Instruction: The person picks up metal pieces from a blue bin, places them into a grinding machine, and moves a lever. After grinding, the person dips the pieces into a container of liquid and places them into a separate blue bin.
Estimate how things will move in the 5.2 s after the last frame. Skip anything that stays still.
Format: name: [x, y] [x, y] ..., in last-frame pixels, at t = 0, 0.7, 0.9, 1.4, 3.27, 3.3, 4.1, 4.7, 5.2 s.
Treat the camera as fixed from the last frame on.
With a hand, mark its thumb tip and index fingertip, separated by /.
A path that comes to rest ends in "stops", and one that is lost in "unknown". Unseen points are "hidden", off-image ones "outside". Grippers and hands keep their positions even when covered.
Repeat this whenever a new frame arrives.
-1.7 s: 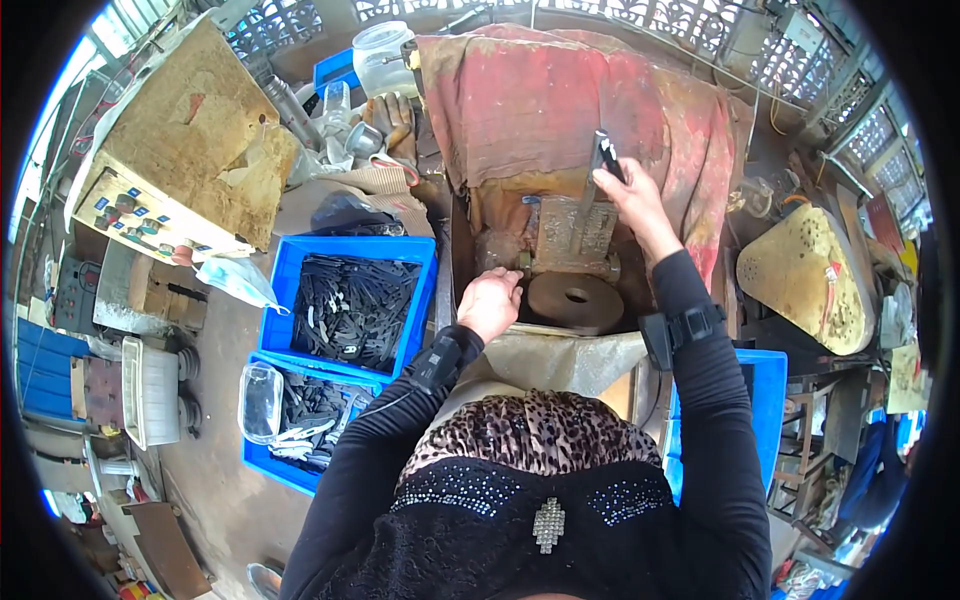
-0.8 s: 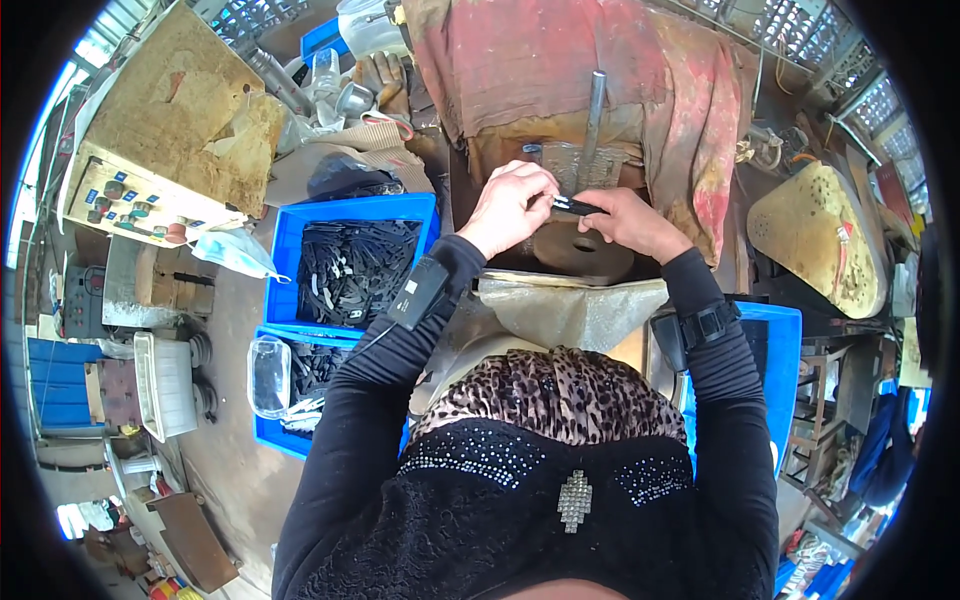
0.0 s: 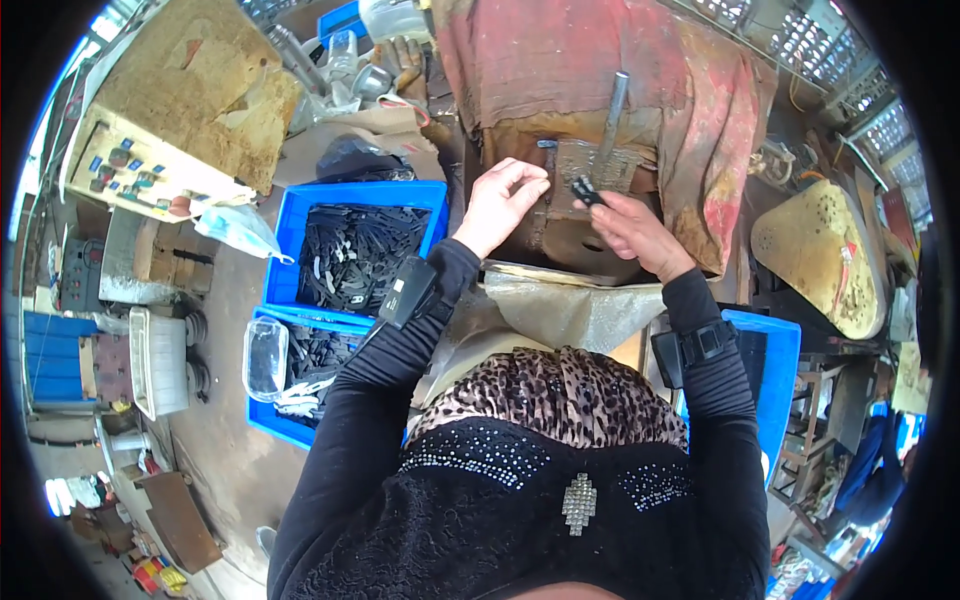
bunch of dark metal blades: [590, 196] [650, 83] [652, 78] [659, 74] [643, 76] [643, 76] [634, 78] [634, 73] [634, 66]
dark flat metal blade: hidden hidden hidden hidden [429, 203] [440, 191] [528, 190] stops
left hand: [540, 191]/[541, 183] [379, 241]/[380, 238] [380, 262]/[381, 258] [394, 265]/[396, 259] [409, 237]/[426, 227] [422, 226]/[440, 216] [504, 219]/[523, 206] stops
right hand: [598, 205]/[593, 214] [632, 84]/[640, 76] [634, 79]/[642, 72] [639, 78]/[646, 68] [625, 87]/[630, 70] [624, 86]/[628, 70] [620, 86]/[628, 70] [615, 80]/[618, 74] [611, 74]/[622, 82]

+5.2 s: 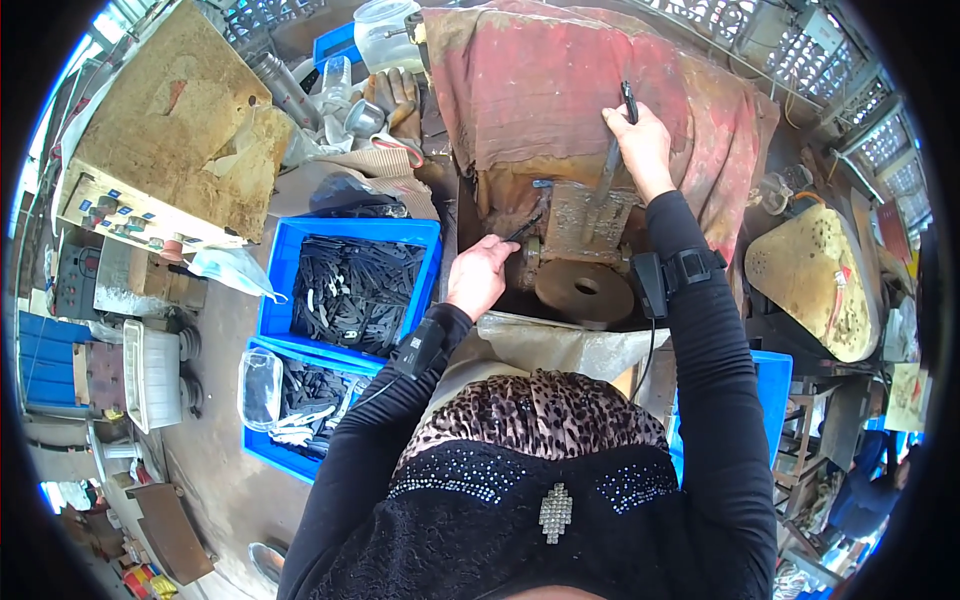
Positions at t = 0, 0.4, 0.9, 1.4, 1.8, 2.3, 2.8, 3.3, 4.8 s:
bunch of dark metal blades: [630, 103] [628, 104] [638, 111] [637, 342] [609, 388] [640, 278] [620, 361] [601, 389] [621, 112]
metal lever with hinged clamp plate: [600, 195] [600, 195] [608, 202] [611, 299] [610, 325] [616, 343] [616, 343] [610, 335] [593, 209]
dark flat metal blade: [516, 231] [519, 235] [524, 220] [548, 233] [560, 250] [562, 242] [564, 233] [575, 253] hidden
left hand: [498, 261]/[515, 249] [498, 263]/[516, 252] [500, 252]/[519, 239] [529, 236]/[532, 233] [526, 260]/[516, 264] [587, 295]/[579, 285] [529, 245]/[554, 226] [536, 258]/[566, 252] [510, 277]/[515, 267]
right hand: [606, 112]/[618, 120] [605, 113]/[618, 121] [616, 119]/[623, 128] [615, 342]/[618, 332] [594, 393]/[599, 381] [643, 256]/[630, 256] [605, 378]/[602, 354] [591, 405]/[592, 380] [607, 120]/[614, 116]

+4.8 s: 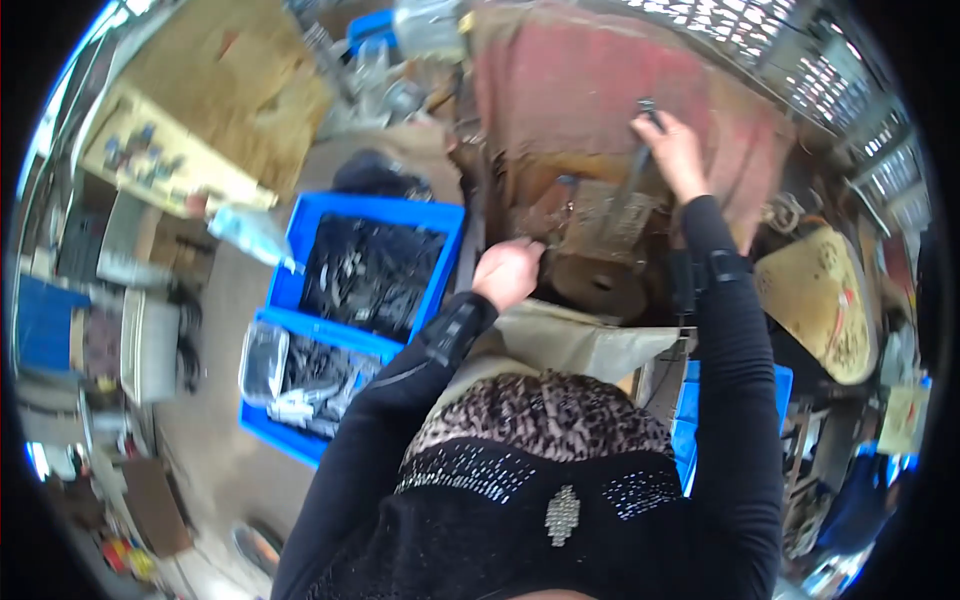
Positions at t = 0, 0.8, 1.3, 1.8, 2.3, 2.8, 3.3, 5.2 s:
bunch of dark metal blades: [653, 117] [660, 262] [649, 265] [650, 262] [655, 266] [655, 264] [652, 272] hidden
left hand: [533, 263]/[539, 254] [538, 262]/[540, 260] [541, 255]/[544, 251] [351, 297]/[350, 287] [319, 334]/[321, 329] [363, 356]/[366, 351] [369, 368]/[369, 359] [523, 258]/[538, 252]
right hand: [639, 122]/[645, 120] [652, 273]/[656, 277] [646, 278]/[651, 283] [648, 277]/[653, 282] [652, 278]/[658, 284] [653, 278]/[658, 283] [644, 284]/[652, 289] unknown

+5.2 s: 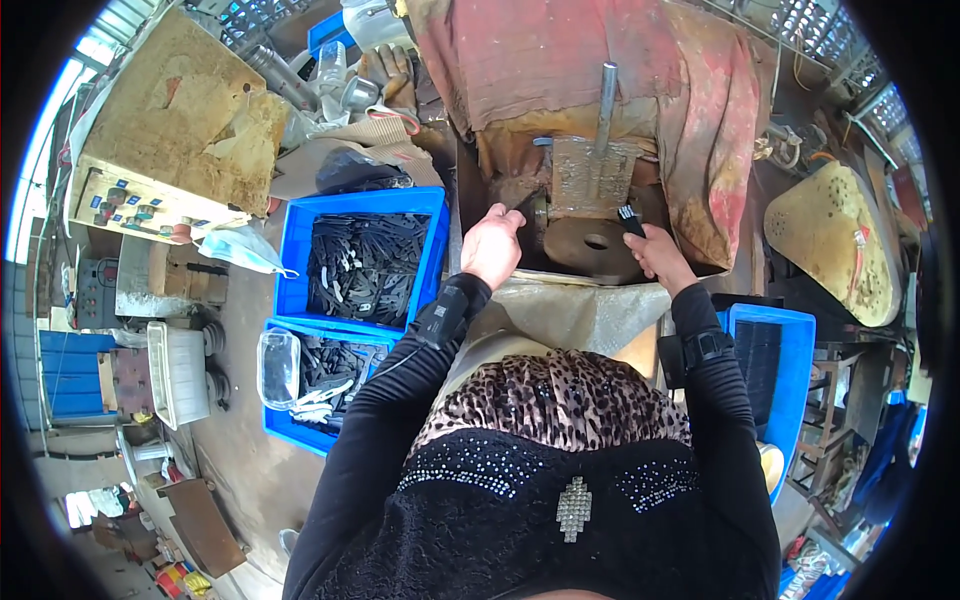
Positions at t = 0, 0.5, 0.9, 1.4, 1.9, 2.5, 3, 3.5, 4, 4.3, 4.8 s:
bunch of dark metal blades: hidden [629, 220] [629, 219] [627, 220] [627, 220] [626, 220] [626, 221] [639, 192] [619, 65] [610, 63] [608, 64]

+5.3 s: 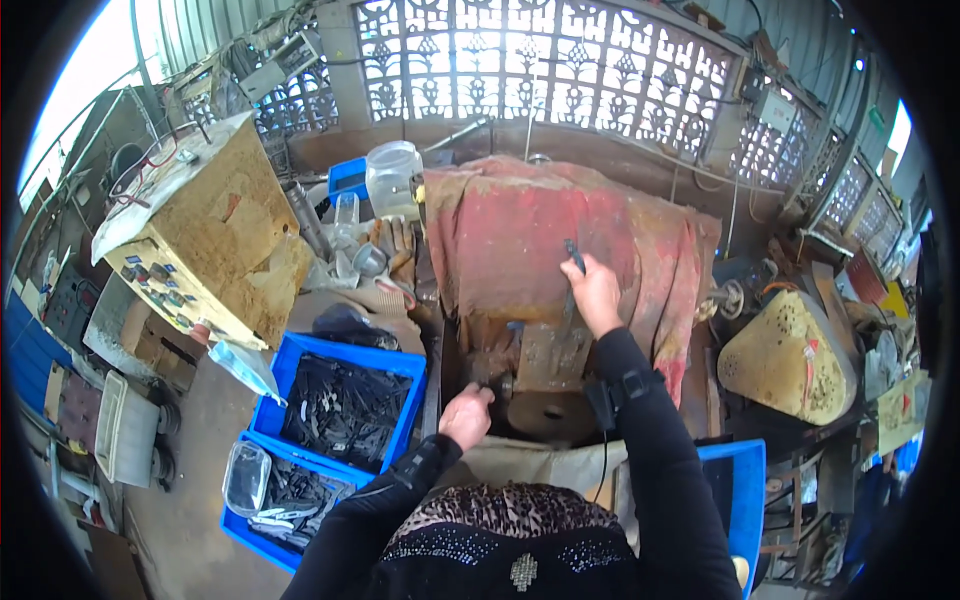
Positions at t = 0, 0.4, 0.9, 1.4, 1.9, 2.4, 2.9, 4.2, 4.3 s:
bunch of dark metal blades: [576, 258] [599, 320] [575, 488] [631, 433] [598, 394] [586, 454] [577, 489] [606, 372] [611, 350]
metal lever with hinged clamp plate: [559, 339] [562, 360] [570, 431] [567, 439] [567, 439] [567, 439] [564, 435] [548, 354] [544, 355]
dark flat metal blade: [494, 381] [489, 348] [518, 359] [546, 368] [539, 365] [532, 363] [549, 381] hidden hidden
left hand: [481, 408]/[490, 402] [472, 385]/[488, 371] [507, 384]/[507, 385] [520, 398]/[512, 399] [559, 418]/[562, 407] [499, 373]/[518, 360] [514, 385]/[540, 378] [459, 381]/[473, 363] [446, 379]/[458, 361]
right hand: [564, 266]/[575, 266] [581, 335]/[586, 334] [561, 493]/[573, 479] [621, 442]/[617, 432] [593, 392]/[591, 385] [573, 468]/[573, 457] [563, 504]/[561, 483] [581, 391]/[586, 372] [585, 366]/[590, 349]

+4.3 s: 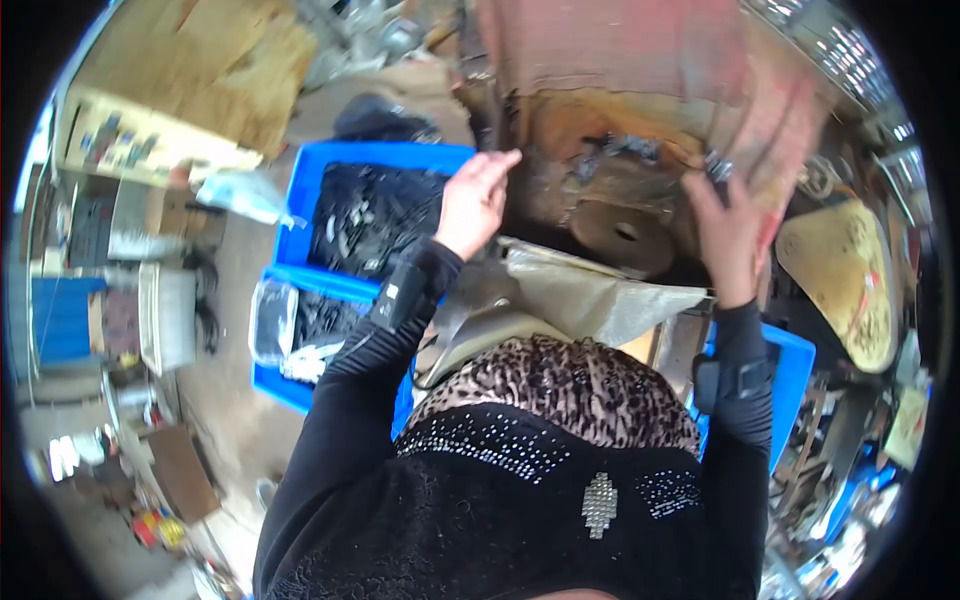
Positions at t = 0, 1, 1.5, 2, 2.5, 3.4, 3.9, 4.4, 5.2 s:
bunch of dark metal blades: [720, 178] [712, 140] [684, 223] stops
metal lever with hinged clamp plate: [633, 162] [652, 151] stops
left hand: [498, 182]/[514, 159] [399, 222]/[404, 212] [421, 234]/[426, 203] [408, 234]/[414, 211] [405, 238]/[407, 212] [402, 235]/[388, 197] [405, 248]/[407, 230] [368, 232]/[375, 218] [370, 225]/[373, 218]
right hand: [686, 189]/[692, 169] [697, 149]/[704, 157] [672, 235]/[675, 237] stops

